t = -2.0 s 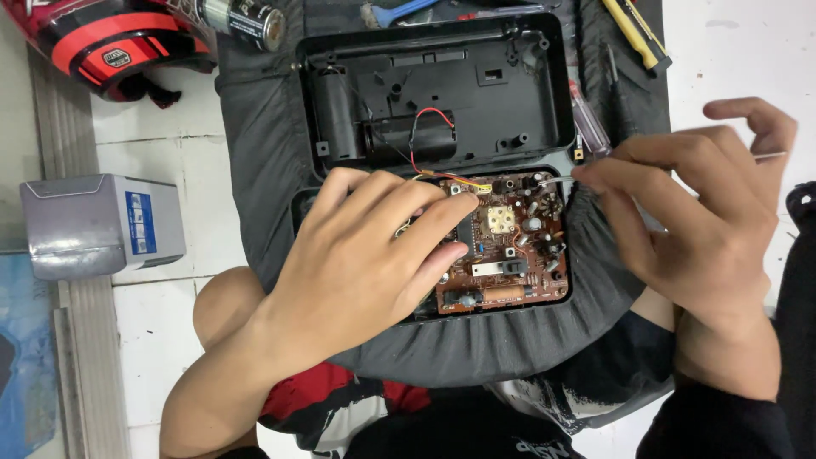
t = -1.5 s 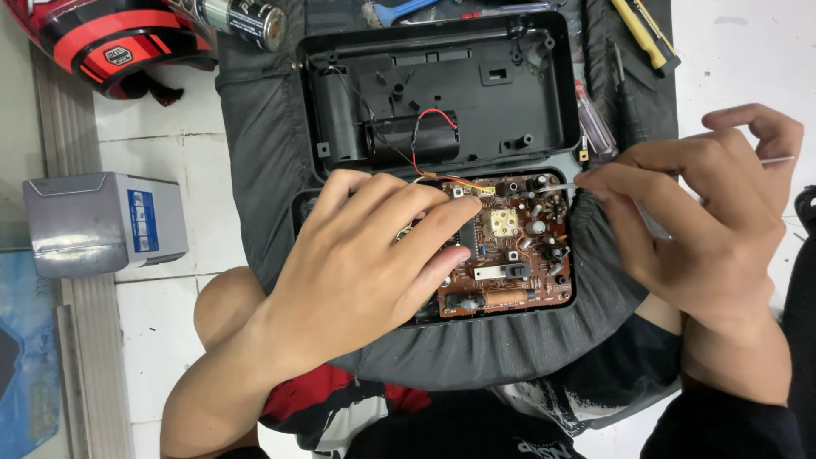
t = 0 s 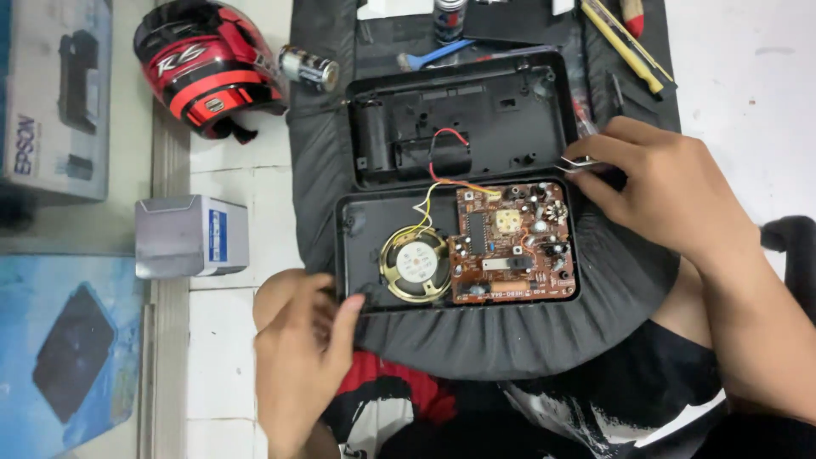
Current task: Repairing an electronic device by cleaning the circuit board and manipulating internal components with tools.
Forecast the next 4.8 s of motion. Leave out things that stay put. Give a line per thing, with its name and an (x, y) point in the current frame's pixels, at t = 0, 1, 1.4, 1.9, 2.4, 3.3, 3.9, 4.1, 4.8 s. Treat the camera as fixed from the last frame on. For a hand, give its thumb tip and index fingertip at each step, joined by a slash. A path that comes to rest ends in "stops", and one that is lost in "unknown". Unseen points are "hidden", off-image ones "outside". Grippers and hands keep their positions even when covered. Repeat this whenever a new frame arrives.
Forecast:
open black radio with circuit board: (456, 186) (470, 212) (474, 214) (488, 225) (483, 208) (484, 210) (477, 211) stops
curved metal tweezers: (592, 162) (575, 334) (572, 351) (616, 194) (622, 168) (610, 177) (624, 181) (621, 185) (576, 234)
left hand: (357, 301)/(333, 285) (318, 134)/(333, 136) (337, 134)/(351, 130) (456, 172)/(479, 138) (503, 159)/(484, 145) (497, 141)/(486, 119) (464, 118)/(468, 104) (442, 137)/(467, 83) (447, 168)/(445, 118)
right hand: (579, 172)/(569, 157) (544, 307)/(566, 321) (545, 337)/(548, 311) (593, 192)/(575, 169) (597, 168)/(583, 154) (585, 178)/(573, 163) (596, 170)/(587, 155) (583, 178)/(586, 159) (548, 230)/(531, 238)

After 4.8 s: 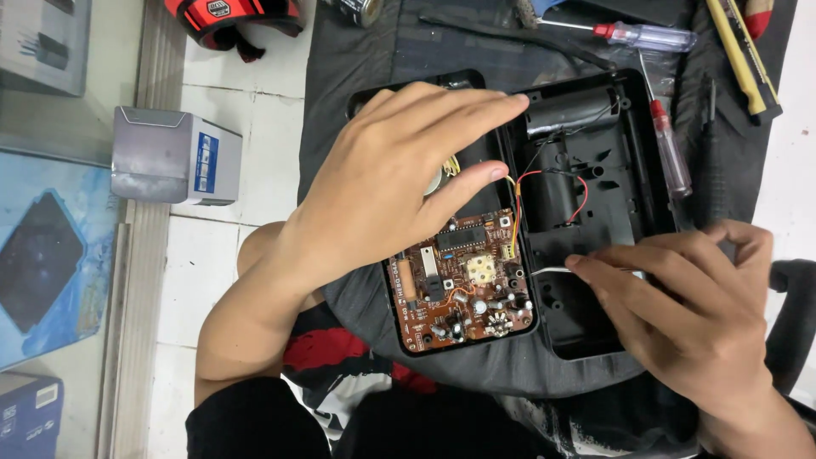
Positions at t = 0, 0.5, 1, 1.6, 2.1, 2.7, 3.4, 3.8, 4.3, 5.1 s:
open black radio with circuit board: (515, 214) (516, 209) (514, 209) (513, 209) (515, 207) (513, 199) (509, 199) (509, 197) (508, 199) (507, 209)
curved metal tweezers: (632, 273) (632, 286) (638, 295) (632, 297) (621, 303) (609, 307) (600, 316) stops
left hand: (505, 168)/(519, 103) (529, 246)/(517, 247) (517, 273)/(503, 266) (514, 273)/(496, 270) (516, 275)/(502, 275) (514, 261)/(501, 274) (511, 303)/(508, 316) (512, 299)/(506, 308) (494, 279)/(488, 307) (482, 256)/(487, 283)
right hand: (597, 258)/(576, 263) (588, 263)/(578, 282) (585, 271)/(578, 292) (588, 286)/(567, 295) (572, 299)/(560, 306) (564, 295)/(550, 306) (560, 311)/(554, 313) (545, 308)/(554, 316) (552, 309)/(547, 316) (552, 316)/(546, 313)

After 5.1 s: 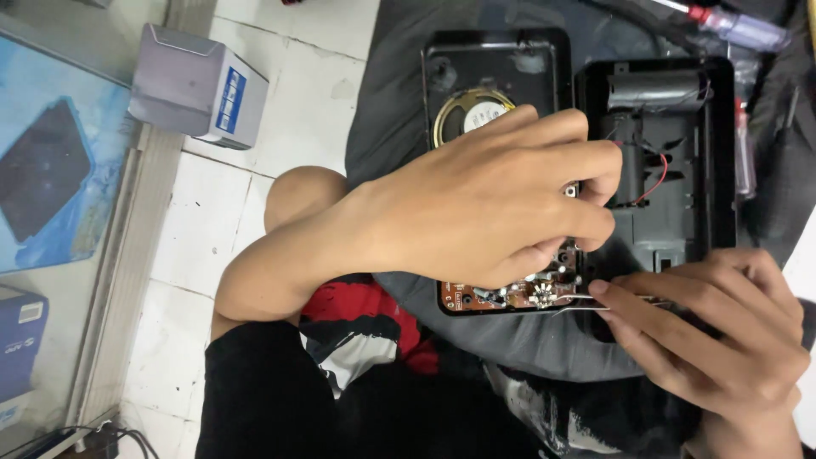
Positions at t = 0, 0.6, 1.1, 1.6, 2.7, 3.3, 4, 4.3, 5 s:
open black radio with circuit board: (576, 181) (552, 217) (560, 190) (559, 194) (570, 186) (568, 187) (564, 184) stops
curved metal tweezers: (663, 302) (648, 297) (651, 293) (649, 290) (630, 332) (619, 330) (601, 345) (590, 329) (609, 323)
left hand: (557, 219)/(558, 247) (524, 229)/(541, 207) (457, 316)/(449, 302) (445, 300)/(456, 290) (447, 301)/(454, 282) (446, 300)/(453, 284) (445, 302)/(453, 283) (442, 303)/(452, 282) (444, 299)/(447, 277)
right hand: (607, 295)/(601, 291) (595, 298)/(602, 290) (602, 290)/(613, 283) (598, 286)/(611, 281) (573, 324)/(570, 315) (566, 324)/(562, 315) (549, 336)/(543, 321) (534, 319)/(540, 320) (557, 309)/(562, 320)

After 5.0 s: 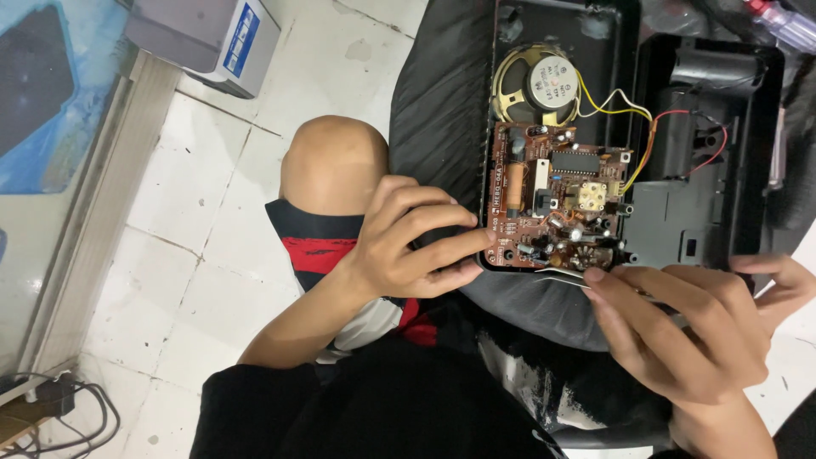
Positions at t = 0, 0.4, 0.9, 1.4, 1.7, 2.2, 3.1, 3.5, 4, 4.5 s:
open black radio with circuit board: (626, 143) (627, 143) (623, 148) (624, 151) (624, 148) (622, 148) (623, 156) (623, 156) (626, 153) (625, 161)
curved metal tweezers: (650, 288) (668, 275) (728, 236) (726, 228) (722, 224) (712, 232) outside outside (801, 113) (790, 112)
left hand: (483, 255)/(490, 232) (483, 255)/(490, 232) (485, 255)/(488, 229) (487, 263)/(489, 234) (497, 273)/(486, 237) (496, 274)/(484, 236) (493, 286)/(482, 237) (486, 287)/(477, 234) (485, 288)/(479, 233) (472, 289)/(467, 230)
right hand: (596, 273)/(601, 284) (624, 263)/(625, 283) (694, 216)/(694, 218) (690, 204)/(679, 202) (677, 212)/(671, 220) (677, 214)/(658, 216) outside outside outside outside

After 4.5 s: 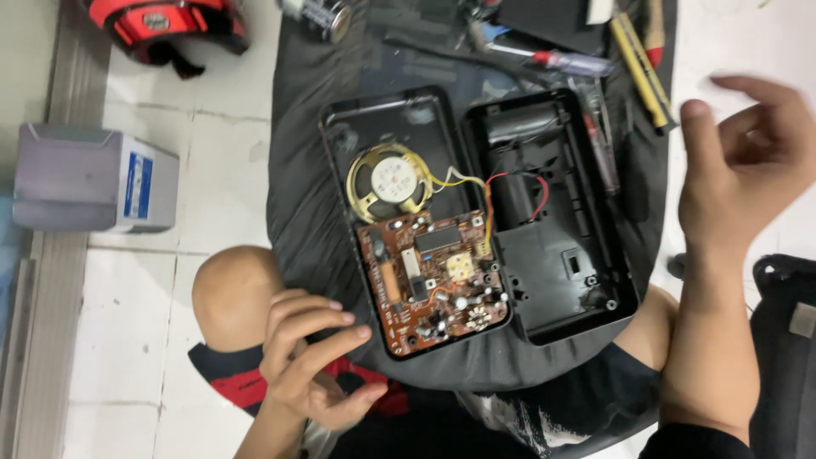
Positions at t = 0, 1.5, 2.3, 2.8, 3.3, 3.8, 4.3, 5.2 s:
screwdriver with clear pink handle: (598, 140) (611, 163) (699, 151) (577, 250) (561, 251) (562, 255) (559, 251) (550, 254)
left hand: (380, 390)/(362, 332) (367, 383)/(350, 328) (362, 374)/(344, 324) (461, 318)/(445, 247) (449, 308)/(440, 261) (441, 305)/(437, 258) stops
right hand: (694, 92)/(716, 86) (613, 173)/(601, 152) (689, 189)/(682, 181) (578, 270)/(561, 234) (566, 263)/(540, 240) (577, 268)/(540, 247) (563, 257)/(529, 244) (564, 237)/(537, 255)

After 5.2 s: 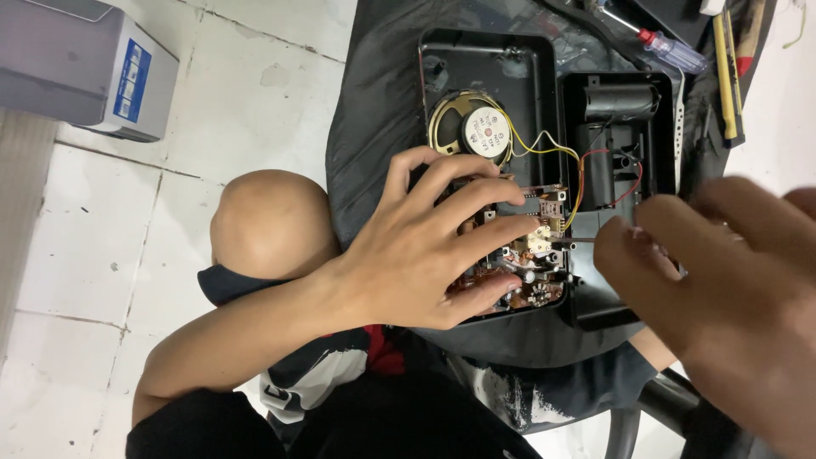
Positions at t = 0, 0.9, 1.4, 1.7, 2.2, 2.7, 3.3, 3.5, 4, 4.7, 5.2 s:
screwdriver with clear pink handle: (650, 240) (652, 247) (639, 274) (642, 255) (641, 253) (641, 253) (643, 265) (644, 262) (644, 246) (648, 260) (639, 265)
right hand: (668, 225)/(633, 239) (631, 254)/(626, 226) (637, 265)/(617, 263) (610, 256)/(660, 274) (593, 260)/(642, 234) (690, 219)/(638, 252) (656, 247)/(624, 256) (627, 251)/(625, 236) (648, 233)/(624, 221) (601, 254)/(636, 256) (633, 260)/(617, 258)

